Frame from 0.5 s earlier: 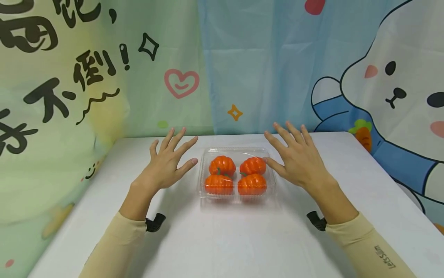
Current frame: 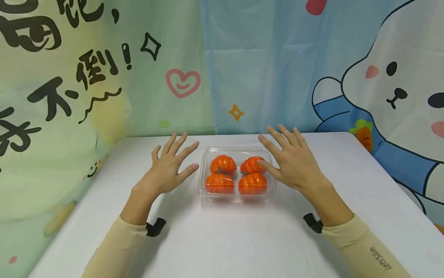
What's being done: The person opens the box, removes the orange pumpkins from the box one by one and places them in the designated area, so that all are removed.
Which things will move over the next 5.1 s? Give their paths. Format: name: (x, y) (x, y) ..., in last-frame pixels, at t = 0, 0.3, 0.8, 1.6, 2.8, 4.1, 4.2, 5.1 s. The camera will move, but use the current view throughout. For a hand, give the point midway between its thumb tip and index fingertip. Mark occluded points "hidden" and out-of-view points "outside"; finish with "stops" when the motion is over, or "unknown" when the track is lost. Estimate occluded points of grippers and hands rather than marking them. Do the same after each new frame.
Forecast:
right hand: (265, 150) (259, 154) (254, 154) (245, 155) (229, 168) (218, 181) (217, 182) (213, 192)

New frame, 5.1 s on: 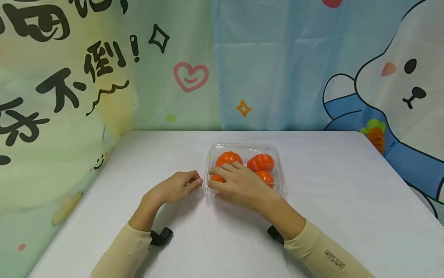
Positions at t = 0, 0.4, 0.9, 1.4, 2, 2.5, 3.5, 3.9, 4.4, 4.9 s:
clear plastic clamshell box: (245, 170) (245, 170) (245, 169) (245, 169) (244, 168) (245, 168) (240, 164) (242, 164) (238, 161) (239, 161)
right hand: (219, 189) (219, 188) (222, 187) (224, 186) (220, 183) (219, 183) (223, 185) (226, 182) (223, 176) (233, 174)

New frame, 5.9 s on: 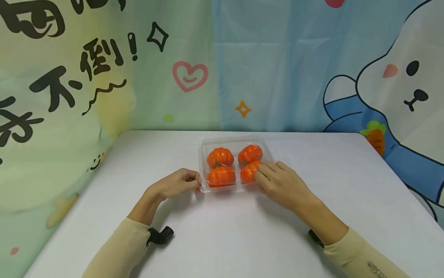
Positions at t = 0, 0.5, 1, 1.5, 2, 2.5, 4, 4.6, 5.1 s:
right hand: (266, 176) (272, 177) (272, 172) (272, 174) (273, 175) (285, 165) (287, 132) (285, 128) (280, 132)

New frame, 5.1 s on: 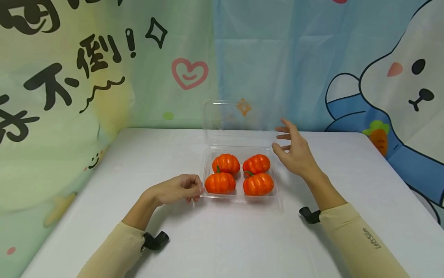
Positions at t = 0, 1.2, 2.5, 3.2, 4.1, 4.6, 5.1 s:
right hand: (281, 132) (275, 142) (272, 152) (266, 171) (261, 182) (258, 188) (256, 186)

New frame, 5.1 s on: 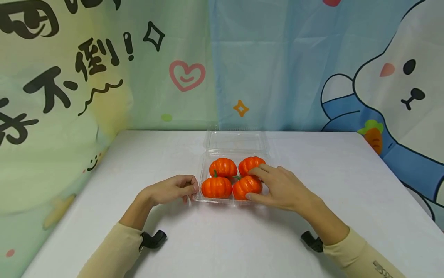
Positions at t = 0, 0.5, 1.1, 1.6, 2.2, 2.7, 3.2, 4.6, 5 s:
small orange pumpkin: (248, 188) (249, 188) (252, 180) (262, 165) (272, 159) (289, 149) (311, 146) (306, 140) (305, 143)
right hand: (253, 185) (254, 185) (263, 180) (273, 168) (282, 160) (297, 152) (316, 149) (312, 143) (312, 144)

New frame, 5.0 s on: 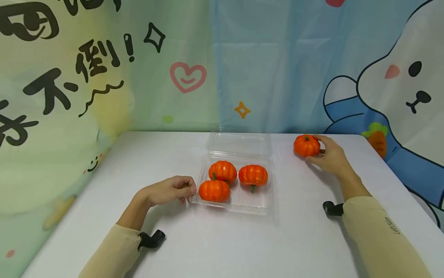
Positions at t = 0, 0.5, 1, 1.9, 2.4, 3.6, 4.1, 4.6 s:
right hand: (313, 147) (312, 147) (307, 146) (302, 145) (295, 146) (278, 157) (271, 163) unknown

